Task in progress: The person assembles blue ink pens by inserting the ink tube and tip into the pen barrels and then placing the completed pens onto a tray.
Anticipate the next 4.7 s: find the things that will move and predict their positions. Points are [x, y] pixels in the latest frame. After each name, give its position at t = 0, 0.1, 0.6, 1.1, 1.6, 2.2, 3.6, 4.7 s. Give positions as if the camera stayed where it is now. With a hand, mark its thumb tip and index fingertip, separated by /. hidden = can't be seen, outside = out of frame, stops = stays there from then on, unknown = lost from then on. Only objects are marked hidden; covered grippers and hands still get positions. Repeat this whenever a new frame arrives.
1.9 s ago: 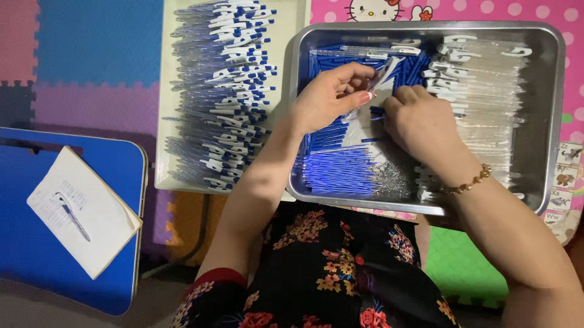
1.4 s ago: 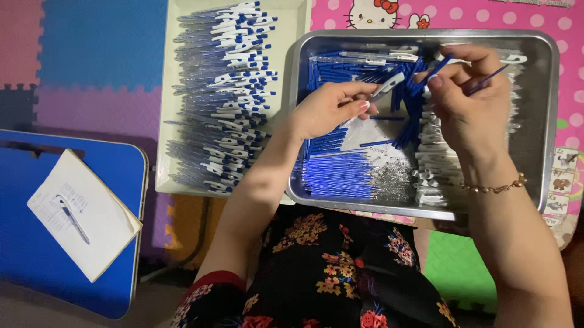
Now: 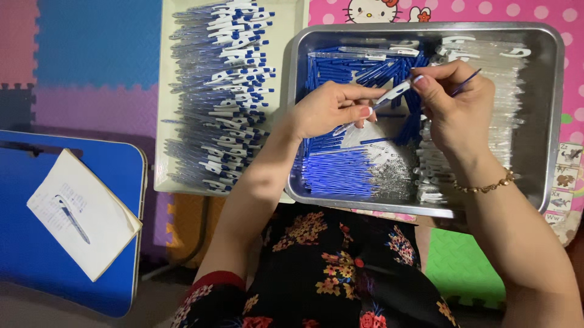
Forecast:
thin blue ink refill: [462, 85] [463, 84] [462, 83] [475, 80] [462, 84] [388, 129] [444, 117] [430, 96]
left hand: [370, 112]/[385, 91] [371, 113]/[387, 91] [369, 116]/[388, 97] [374, 104]/[395, 87] [205, 68]/[212, 47] [221, 67]/[214, 31] [377, 153]/[380, 141] [388, 154]/[396, 150]
right hand: [416, 77]/[418, 75] [416, 78]/[418, 75] [412, 85]/[413, 81] [434, 68]/[430, 67] [424, 73]/[425, 77] [382, 140]/[377, 128] [438, 125]/[449, 124] [410, 100]/[411, 100]

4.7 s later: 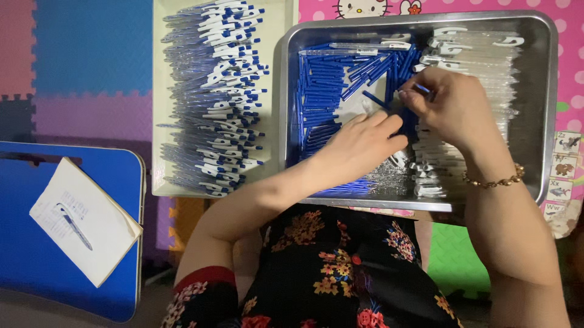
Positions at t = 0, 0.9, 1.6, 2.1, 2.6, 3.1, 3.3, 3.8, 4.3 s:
clear pen barrel with white clip: hidden [347, 88] [361, 102] [360, 101] [348, 89] [356, 101] [359, 101] [361, 103] [355, 98]
thin blue ink refill: [423, 89] [374, 107] [443, 84] [458, 85] [475, 85] [494, 86] [484, 91] hidden hidden
thin blue ink refill: hidden hidden hidden hidden [343, 164] [461, 63] [451, 65] [391, 83] hidden
left hand: [384, 150]/[391, 145] [349, 85]/[351, 78] [363, 107]/[366, 100] [362, 105]/[364, 98] [350, 85]/[352, 77] [356, 102]/[358, 95] [360, 106]/[363, 98] [361, 107]/[366, 99] [356, 99]/[359, 87]
right hand: [404, 94]/[405, 94] [370, 120]/[379, 109] [393, 75]/[400, 71] [383, 86]/[381, 76] [339, 171]/[343, 163] [447, 65]/[450, 69] [436, 66]/[445, 66] [384, 94]/[389, 88] [375, 107]/[376, 101]

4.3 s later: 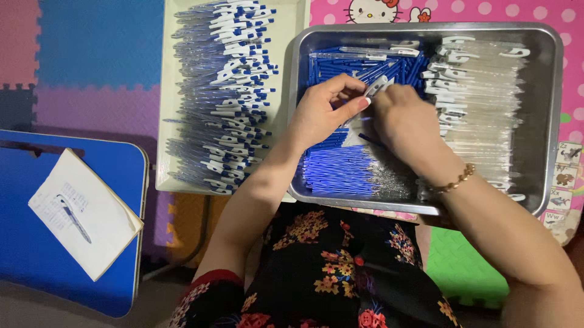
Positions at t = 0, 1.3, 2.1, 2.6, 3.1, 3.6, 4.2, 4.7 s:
clear pen barrel with white clip: [364, 100] [367, 103] [370, 103] [382, 94] [383, 97] [381, 98] [372, 109] [229, 80]
thin blue ink refill: hidden [461, 92] [450, 88] [480, 81] [481, 80] [477, 79] [456, 89] [434, 96]
blue plastic pen plunger: hidden [413, 82] [404, 83] [429, 73] [428, 77] [422, 79] hidden hidden
left hand: [365, 101]/[368, 90] [371, 106]/[376, 95] [372, 107]/[378, 97] [368, 109]/[377, 90] [370, 110]/[379, 93] [370, 110]/[379, 95] [373, 111]/[384, 107] [235, 74]/[239, 68]
right hand: [381, 111]/[383, 105] [418, 72]/[432, 75] [400, 86]/[408, 82] [433, 64]/[435, 73] [431, 70]/[436, 77] [424, 76]/[432, 83] [407, 82]/[412, 87] [400, 95]/[403, 100]

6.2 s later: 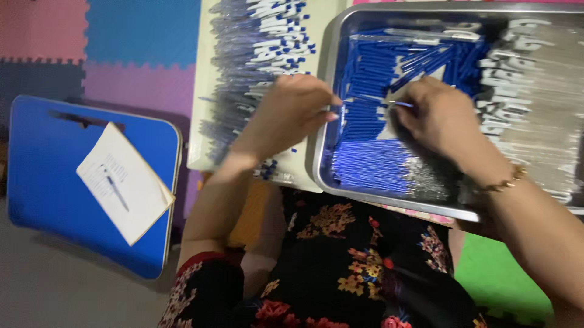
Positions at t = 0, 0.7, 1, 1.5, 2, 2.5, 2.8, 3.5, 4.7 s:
clear pen barrel with white clip: [391, 39] [391, 39] [391, 39] [405, 54] [419, 70] [418, 82] [410, 73] [394, 54] [407, 74]
thin blue ink refill: [396, 103] [454, 82] [458, 80] [560, 45] [538, 60] [527, 73] hidden hidden hidden
left hand: [337, 115]/[337, 110] [247, 165]/[238, 160] [242, 166]/[229, 165] [394, 66]/[396, 63] [429, 72]/[427, 68] [430, 87]/[427, 80] [416, 74]/[414, 64] [394, 52]/[394, 44] [408, 75]/[411, 63]
right hand: [398, 111]/[400, 103] [435, 90]/[433, 77] [436, 87]/[435, 75] [508, 33]/[515, 36] [480, 51]/[506, 40] [473, 62]/[490, 66] [472, 55]/[465, 43] [410, 93]/[408, 85] [408, 126]/[411, 124]

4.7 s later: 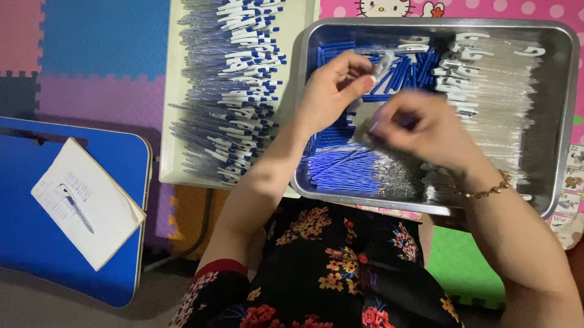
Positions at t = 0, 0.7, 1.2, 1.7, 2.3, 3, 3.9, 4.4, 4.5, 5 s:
clear pen barrel with white clip: [370, 83] [376, 96] [373, 88] [371, 85] [376, 99] [374, 96] [385, 93] stops
thin blue ink refill: hidden [457, 87] [392, 96] [423, 89] [483, 75] [480, 75] [476, 71] [475, 68] [477, 68] [470, 79]
thin blue ink refill: [376, 124] [444, 73] hidden hidden hidden hidden hidden hidden hidden hidden
blue plastic pen plunger: hidden hidden hidden [419, 81] [440, 64] [425, 74] [431, 69] [427, 75] stops
left hand: [371, 84]/[373, 73] [381, 98]/[383, 89] [375, 89]/[375, 79] [370, 84]/[373, 74] [373, 93]/[386, 89] [374, 98]/[387, 91] [376, 104]/[392, 85] [376, 107]/[395, 90] stops
right hand: [375, 130]/[377, 128] [407, 82]/[417, 81] [387, 102]/[391, 92] [405, 84]/[408, 77] [431, 69]/[460, 47] [439, 63]/[439, 63] [437, 61]/[435, 70] [431, 68]/[442, 82] [433, 69]/[442, 81] [425, 67]/[428, 73]

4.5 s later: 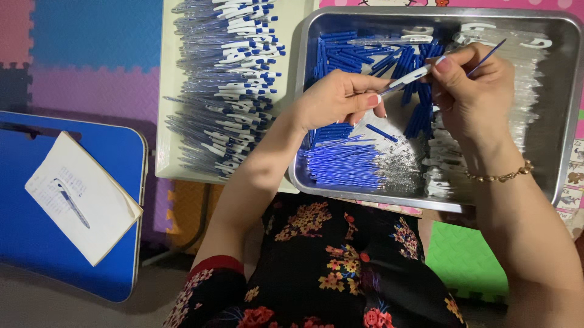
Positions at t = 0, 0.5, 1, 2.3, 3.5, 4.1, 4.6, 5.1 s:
clear pen barrel with white clip: [385, 89] [384, 89] [387, 89] [366, 86] hidden hidden hidden hidden
clear pen barrel with white clip: hidden hidden hidden hidden hidden hidden [401, 53] [355, 104]
thin blue ink refill: [484, 59] [476, 71] [490, 59] [489, 69] hidden hidden hidden hidden
thin blue ink refill: hidden hidden hidden hidden [361, 149] outside [413, 76] [380, 99]
left hand: [377, 100]/[397, 84] [376, 97]/[396, 87] [376, 99]/[397, 88] [363, 92]/[375, 76] [335, 85]/[344, 62] [426, 86]/[443, 79] [361, 62]/[364, 55] [344, 63]/[360, 51]
right hand: [438, 61]/[447, 73] [430, 58]/[432, 64] [438, 60]/[446, 70] [456, 63]/[453, 51] [359, 159]/[361, 155] [566, 36]/[570, 28] [430, 104]/[423, 101] [400, 135]/[410, 125]

